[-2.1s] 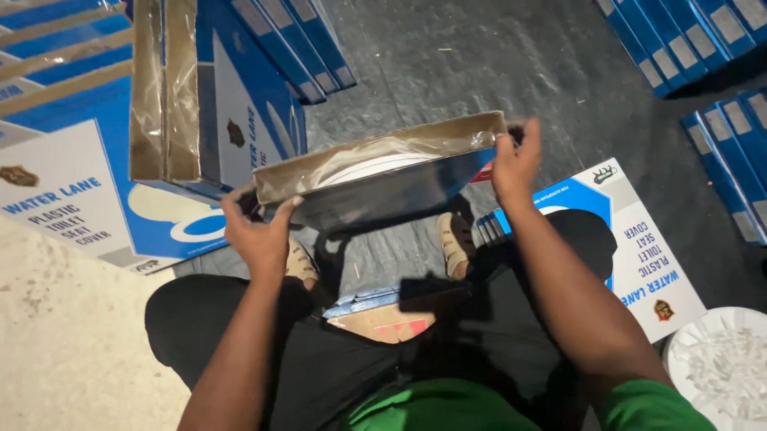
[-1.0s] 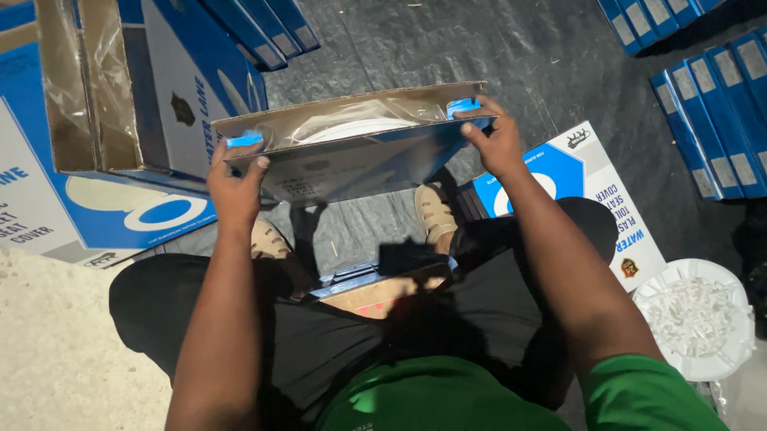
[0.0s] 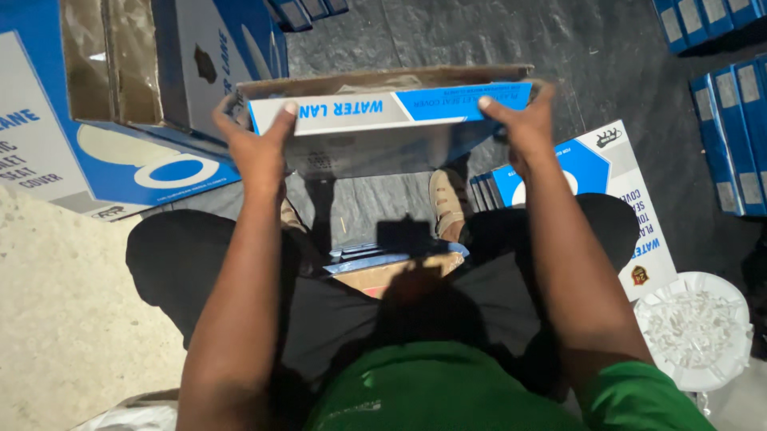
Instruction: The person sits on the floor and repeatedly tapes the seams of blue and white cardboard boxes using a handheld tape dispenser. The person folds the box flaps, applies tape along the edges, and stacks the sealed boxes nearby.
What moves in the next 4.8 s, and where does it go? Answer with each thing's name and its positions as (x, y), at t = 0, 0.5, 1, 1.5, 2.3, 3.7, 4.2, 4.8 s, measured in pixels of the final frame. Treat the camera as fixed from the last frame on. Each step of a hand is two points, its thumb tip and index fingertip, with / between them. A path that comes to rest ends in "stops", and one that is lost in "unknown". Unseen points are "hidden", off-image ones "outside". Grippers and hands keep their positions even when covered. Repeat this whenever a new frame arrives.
blue and white toilet seat box: (386, 120) (387, 113) (378, 116) (387, 112) (390, 128) (411, 133) (398, 84) (392, 75)
left hand: (299, 110)/(237, 94) (314, 102)/(247, 98) (309, 108)/(259, 93) (324, 91)/(324, 71) (357, 152)/(360, 105) (415, 143)/(411, 90) (410, 93)/(436, 46) (405, 97)/(430, 53)
right hand: (482, 102)/(523, 84) (466, 102)/(513, 82) (466, 103)/(493, 67) (424, 107)/(430, 72) (424, 161)/(411, 96) (451, 140)/(461, 92) (484, 80)/(481, 35) (491, 112)/(490, 119)

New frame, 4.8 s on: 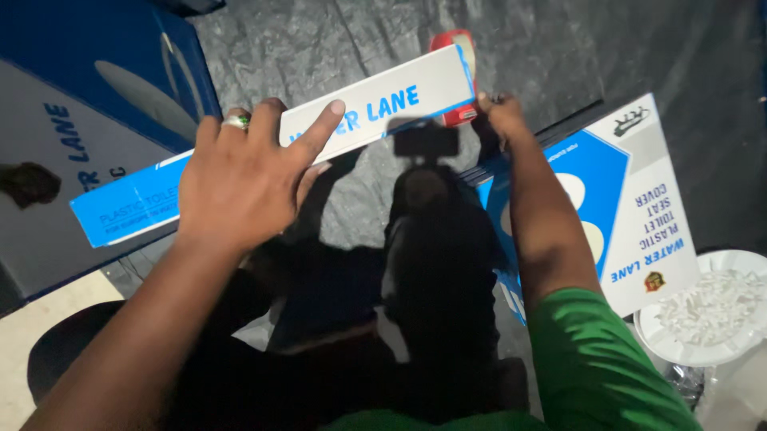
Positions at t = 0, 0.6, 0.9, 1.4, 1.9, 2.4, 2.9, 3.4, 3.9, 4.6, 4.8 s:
blue and white toilet seat box: (288, 150) (287, 145) (288, 142) (283, 147) (282, 147) (281, 139) (284, 145) (296, 154) (306, 151) (298, 155) (303, 146)
left hand: (318, 170)/(339, 106) (310, 173)/(333, 108) (307, 171)/(329, 109) (303, 168)/(321, 105) (307, 164)/(323, 101) (313, 166)/(339, 106) (373, 140)/(373, 96) (363, 135)/(405, 91) (362, 143)/(407, 98) (358, 143)/(402, 100) (364, 143)/(401, 99)
right hand: (473, 88)/(473, 95) (468, 99)/(469, 104) (465, 105)/(473, 112) (469, 113)/(465, 112) (466, 114)/(463, 111) (458, 124)/(456, 126) (533, 127)/(525, 127) (461, 113)/(461, 116) (441, 105)/(444, 125) (430, 122)/(462, 46) (433, 78)/(461, 33)

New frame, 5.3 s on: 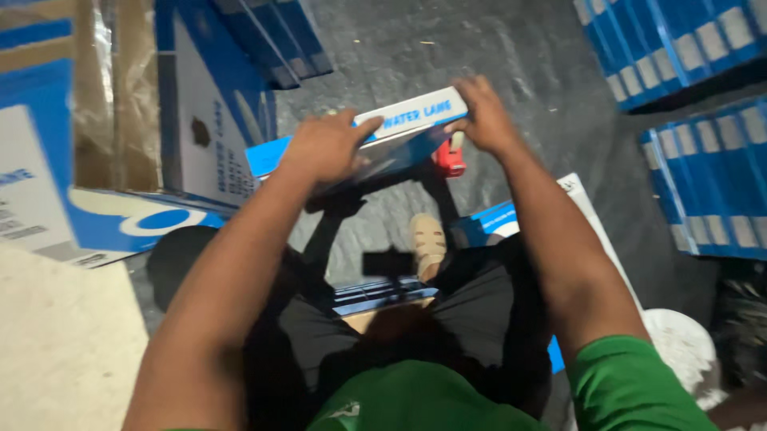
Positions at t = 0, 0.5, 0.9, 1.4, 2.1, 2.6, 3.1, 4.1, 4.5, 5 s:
blue and white toilet seat box: (366, 144) (377, 116) (374, 125) (368, 127) (357, 131) (351, 133) (371, 126) (371, 118) (381, 118) (372, 122)
left hand: (366, 164)/(378, 119) (293, 167)/(305, 134) (294, 180)/(300, 139) (291, 173)/(302, 134) (284, 178)/(297, 135) (276, 180)/(292, 140) (299, 175)/(306, 136) (340, 152)/(336, 125) (344, 156)/(331, 128) (351, 160)/(331, 136)
right hand: (444, 131)/(452, 82) (477, 158)/(479, 158) (450, 161)/(453, 163) (455, 163)/(457, 169) (454, 169)/(453, 170) (451, 179)/(450, 174) (448, 175)/(445, 181) (363, 130)/(367, 136) (369, 136)/(380, 148) (370, 146)/(392, 132)

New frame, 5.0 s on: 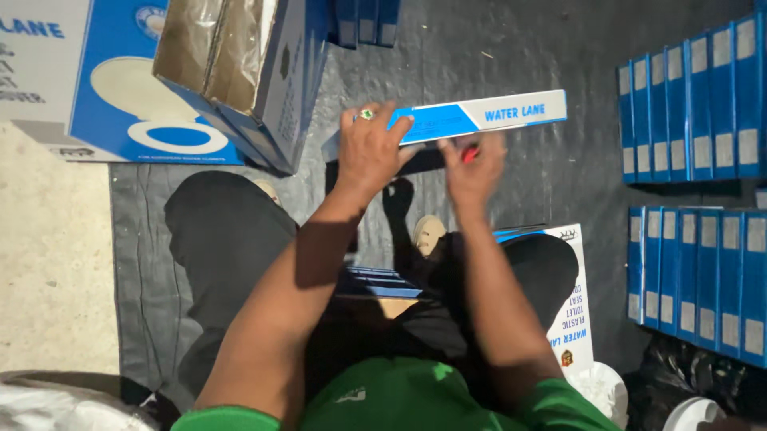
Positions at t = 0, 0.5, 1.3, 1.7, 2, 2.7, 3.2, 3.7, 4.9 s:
blue and white toilet seat box: (453, 123) (454, 122) (455, 143) (441, 194) (462, 193) (623, 333) (551, 322) (545, 324) (522, 340)
left hand: (415, 152)/(408, 121) (406, 149)/(406, 116) (380, 171)/(380, 109) (326, 161)/(322, 131) (341, 130)/(297, 93) (565, 260)/(559, 212) (475, 257)/(465, 237) (490, 257)/(462, 236) unknown
right hand: (434, 144)/(460, 139) (439, 91)/(450, 97) (443, 158)/(464, 119) (438, 192)/(450, 185) (511, 226)/(510, 213) (626, 418)/(626, 409) (556, 384)/(558, 385) (551, 378)/(553, 379) (550, 389)/(526, 369)

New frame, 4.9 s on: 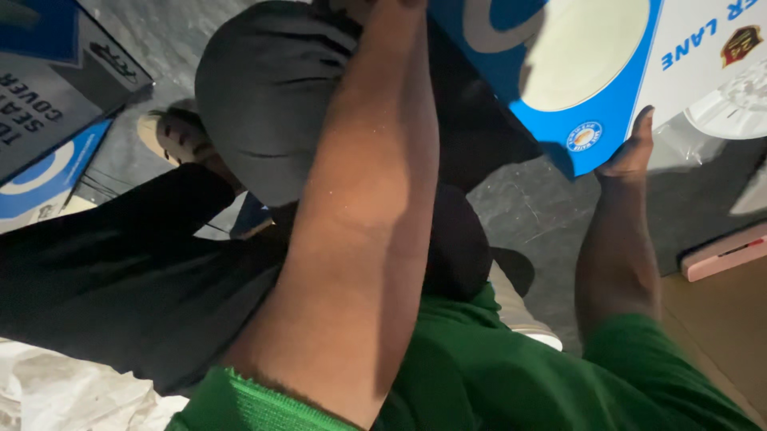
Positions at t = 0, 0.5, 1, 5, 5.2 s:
blue and white toilet seat box: (605, 30) (599, 61) (607, 40) (645, 72) (599, 65)
right hand: (661, 97)/(623, 73) (657, 100)/(621, 76) (666, 114)/(629, 76) (657, 105)/(640, 93) (712, 88)/(734, 70)

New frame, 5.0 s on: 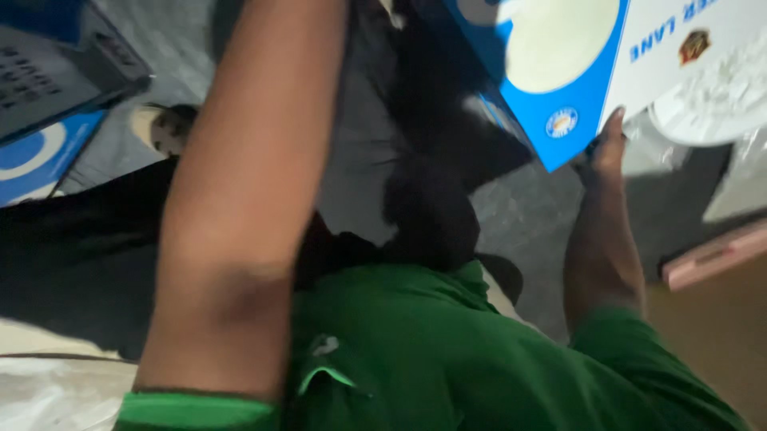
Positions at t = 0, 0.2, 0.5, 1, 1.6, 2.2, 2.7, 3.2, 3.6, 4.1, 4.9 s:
blue and white toilet seat box: (605, 36) (562, 20) stops
blue and white toilet seat box: (54, 60) (54, 60) outside outside outside outside outside outside outside outside outside
right hand: (624, 99)/(608, 92) (670, 78)/(688, 65) outside outside outside outside outside outside outside outside outside

